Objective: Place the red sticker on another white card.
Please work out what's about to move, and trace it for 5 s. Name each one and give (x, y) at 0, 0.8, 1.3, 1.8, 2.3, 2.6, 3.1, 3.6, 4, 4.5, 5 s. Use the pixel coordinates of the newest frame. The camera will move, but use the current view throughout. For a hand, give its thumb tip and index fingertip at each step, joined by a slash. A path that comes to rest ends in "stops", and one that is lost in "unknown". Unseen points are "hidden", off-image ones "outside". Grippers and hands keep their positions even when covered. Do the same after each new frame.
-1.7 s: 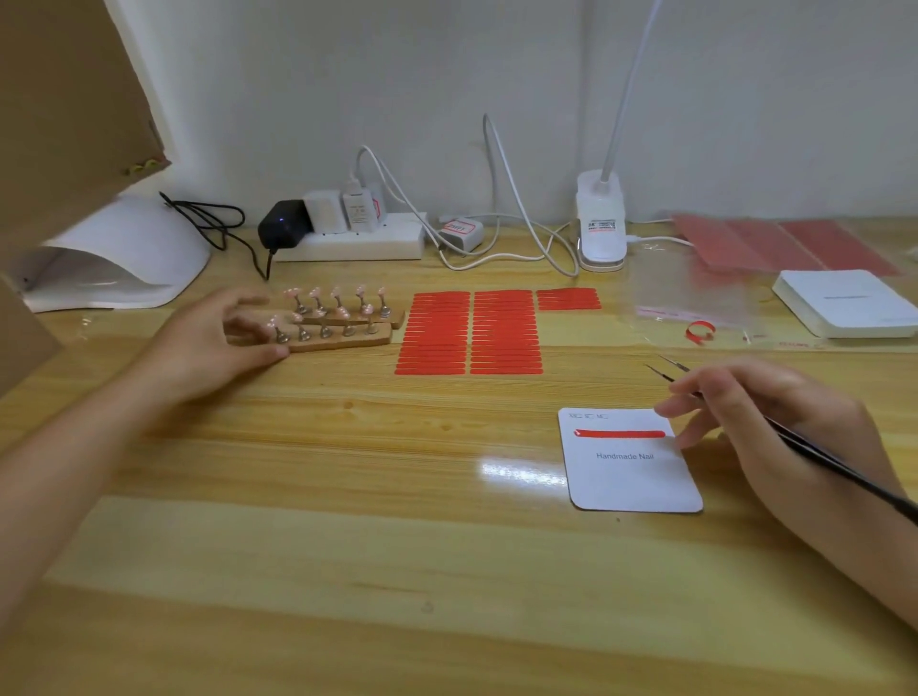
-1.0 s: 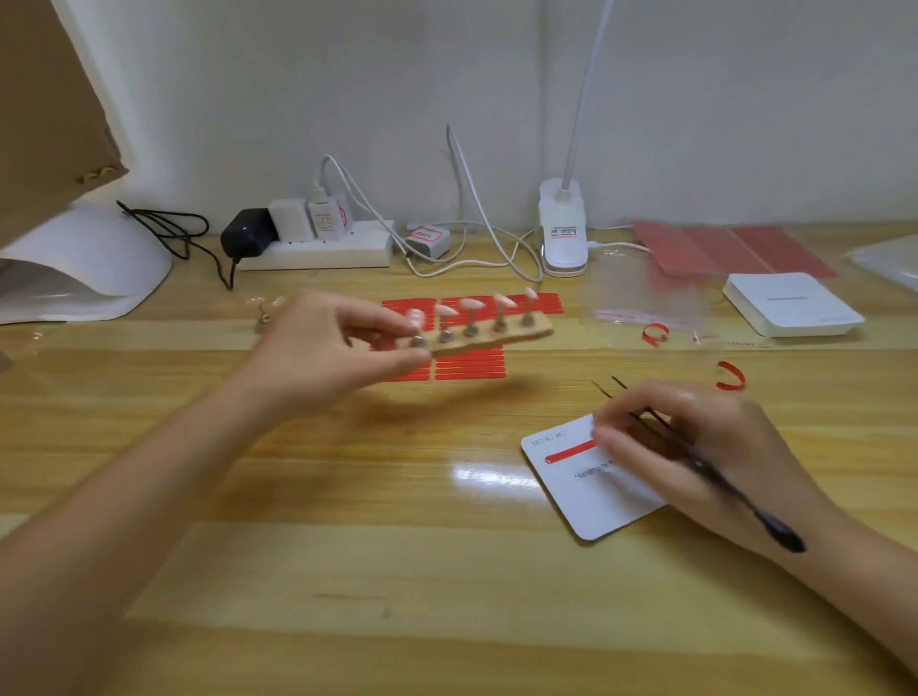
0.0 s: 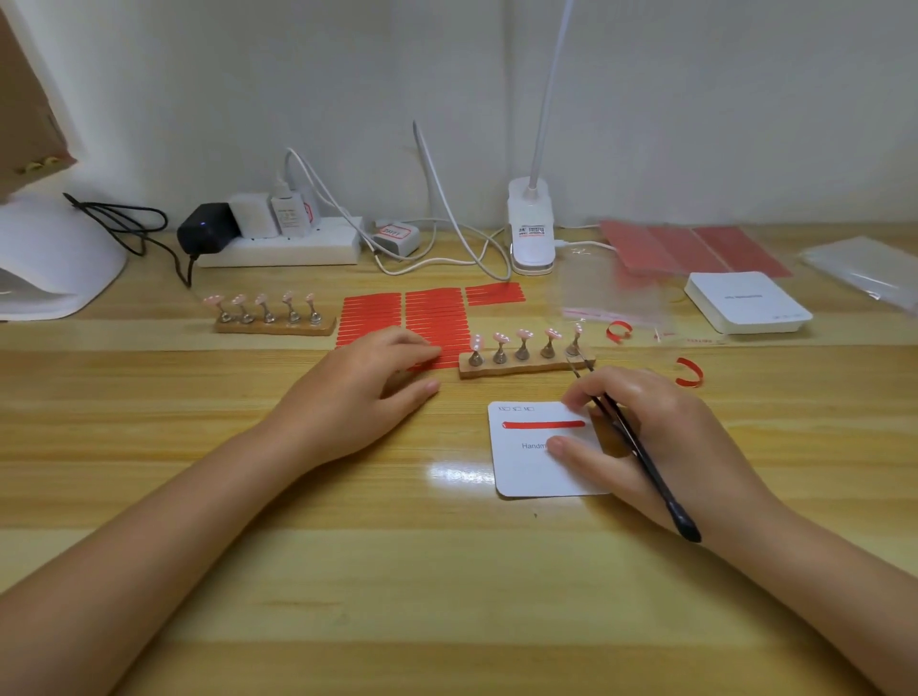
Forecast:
white Handmade Nail card: (546, 449) (562, 454) (533, 442) (541, 432) (552, 418) (552, 423) (540, 423) stops
black tweezers: (637, 449) (642, 443) (665, 438) (679, 416) (684, 410) (738, 428) (655, 462) (653, 475) (656, 465) (650, 473) (652, 474)
red sticker backing strip: (544, 425) (556, 429) (526, 407) (541, 402) (545, 390) (548, 395) (546, 393) stops
left hand: (441, 378)/(449, 341) (551, 460)/(531, 400) (559, 425)/(552, 394) (501, 410)/(532, 417) (500, 407)/(529, 424) (503, 406)/(538, 424) (500, 397)/(539, 421) (499, 392)/(540, 421) stops
right hand: (545, 447)/(562, 412) (548, 434)/(563, 401) (549, 409)/(580, 397) (563, 398)/(598, 389) (567, 371)/(600, 368) (710, 322)/(628, 341) (544, 420)/(543, 410) (550, 416)/(560, 421) (558, 406)/(563, 412) (543, 410)/(556, 413) (557, 406)/(551, 413)

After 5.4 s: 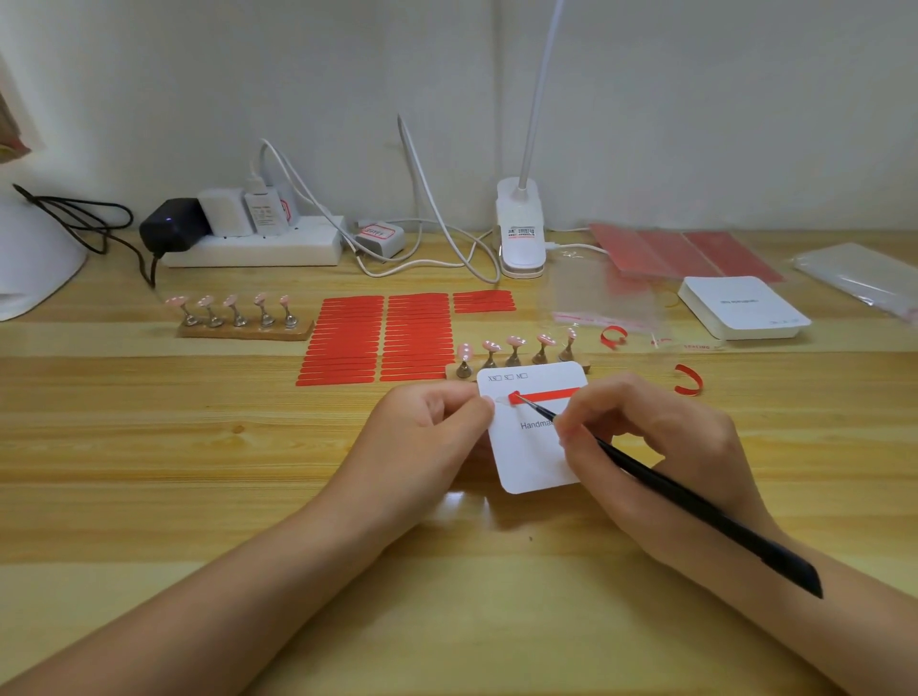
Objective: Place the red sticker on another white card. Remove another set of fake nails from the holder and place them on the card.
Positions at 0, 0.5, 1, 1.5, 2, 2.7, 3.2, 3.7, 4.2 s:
wooden nail holder with five metal stands: (514, 363) (514, 363) (514, 363) (514, 363) (514, 363) (514, 363) (514, 363) (524, 375) (570, 379)
white Handmade Nail card: (536, 428) (537, 423) (530, 415) (523, 412) (524, 419) (536, 467) (544, 478) stops
black tweezers: (671, 491) (687, 480) (697, 462) (731, 429) (781, 405) (844, 342) (882, 299) (755, 326) (730, 393)
red sticker backing strip: (545, 395) (545, 388) (545, 379) (568, 366) (647, 331) (623, 364) stops
left hand: (494, 398)/(540, 421) (486, 396)/(539, 415) (470, 392)/(515, 413) (468, 388)/(522, 391) (465, 395)/(515, 419) (485, 417)/(508, 348) (482, 375)/(463, 332) (505, 379)/(513, 320) (581, 366)/(564, 349)
right hand: (571, 413)/(558, 424) (579, 407)/(577, 413) (597, 397)/(590, 399) (622, 374)/(627, 378) (676, 338)/(682, 342) (705, 350)/(713, 345) (739, 267)/(726, 270) (629, 306)/(648, 293) (616, 367)/(641, 355)

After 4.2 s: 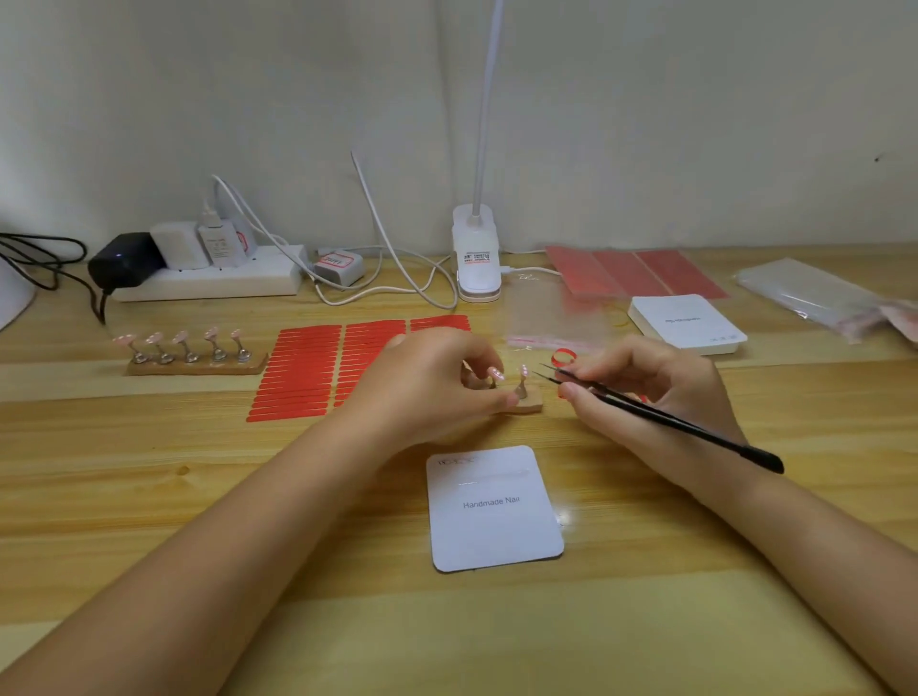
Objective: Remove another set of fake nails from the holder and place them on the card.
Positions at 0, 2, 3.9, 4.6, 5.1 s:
wooden nail holder with five metal stands: (516, 405) (521, 406) (468, 409) stops
black tweezers: (660, 416) (639, 427) (669, 543) (665, 562) (695, 557)
small pink fake nail: (524, 370) (523, 372) (520, 468) (520, 475) (518, 476)
left hand: (527, 392)/(511, 375) (537, 382)/(528, 377) (496, 513)/(498, 458) stops
right hand: (558, 392)/(576, 382) (552, 380)/(560, 384) (536, 478)/(529, 479) (550, 477)/(577, 496) (565, 477)/(573, 488)

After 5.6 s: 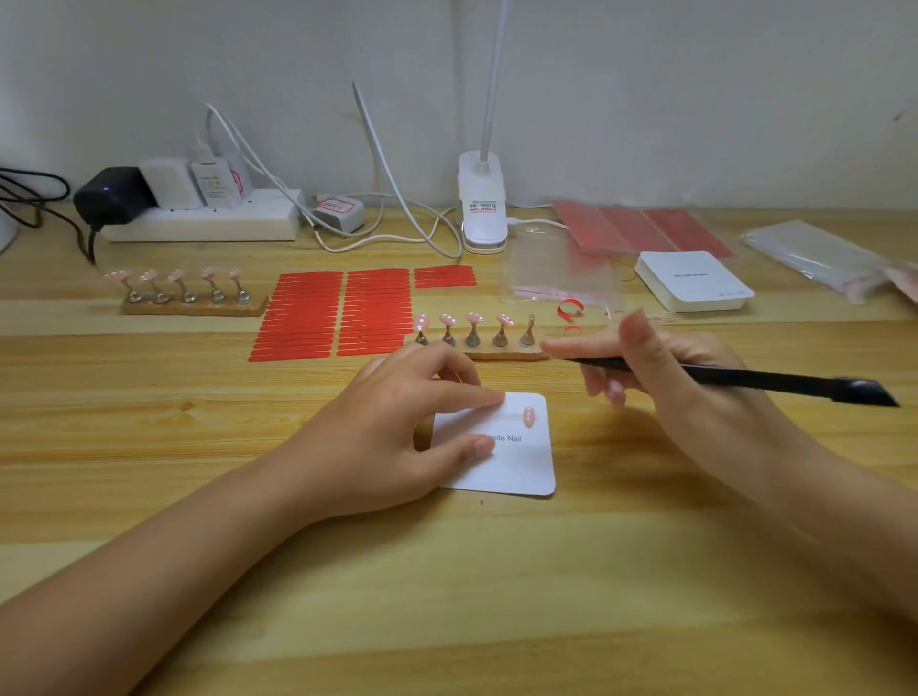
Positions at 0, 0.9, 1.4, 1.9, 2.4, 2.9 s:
black tweezers: (724, 376) (680, 434) (683, 451) (686, 460) (688, 436) (719, 379)
right hand: (611, 315)/(536, 347) (556, 411)/(570, 434) (550, 414)/(572, 440) (561, 417)/(581, 445) (566, 419)/(579, 439) (619, 360)/(599, 378)

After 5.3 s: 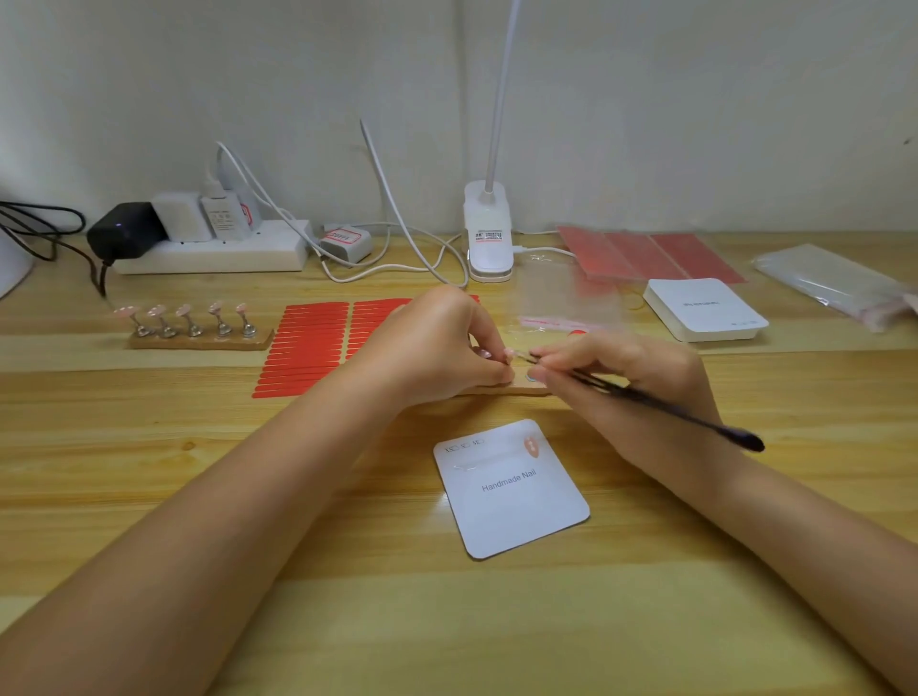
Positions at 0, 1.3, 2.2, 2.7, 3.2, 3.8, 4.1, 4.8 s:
black tweezers: (640, 397) (665, 367) (690, 450) (672, 500) (656, 545) (649, 554) (649, 557) (675, 449)
pink fake nail: (509, 352) (530, 333) (513, 399) (515, 427) (516, 452) (516, 452) (516, 453) (519, 464)
left hand: (521, 372)/(513, 370) (502, 378)/(511, 337) (477, 480)/(503, 424) (484, 483)/(501, 422) (480, 480)/(501, 423) (479, 481)/(499, 421) (478, 481)/(499, 423) (480, 482)/(510, 429)
right hand: (517, 373)/(521, 373) (558, 337)/(567, 347) (535, 406)/(540, 410) unknown

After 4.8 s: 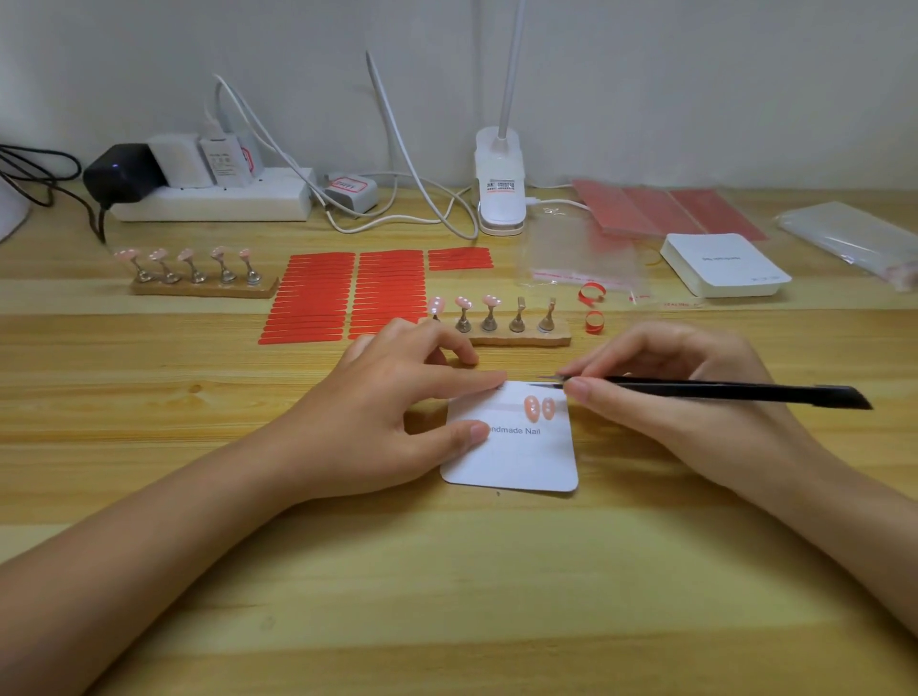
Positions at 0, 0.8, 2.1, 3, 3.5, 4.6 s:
white Handmade Nail card: (511, 435) (493, 427) (489, 436) stops
black tweezers: (696, 390) (660, 314) (666, 390) (664, 390) (666, 389) (685, 414)
small pink fake nail: (549, 408) (533, 404) (516, 465) stops
pink fake nail: (532, 408) (517, 404) (511, 450) stops
left hand: (492, 424)/(521, 377) (507, 378)/(495, 303) (536, 482)/(550, 340) (527, 481)/(542, 341) (532, 480)/(541, 333) (527, 485)/(548, 348)
right hand: (567, 392)/(583, 394) (581, 349)/(570, 329) (557, 425)/(576, 404) (572, 427)/(582, 391) (570, 422)/(581, 390) (557, 423)/(590, 422)

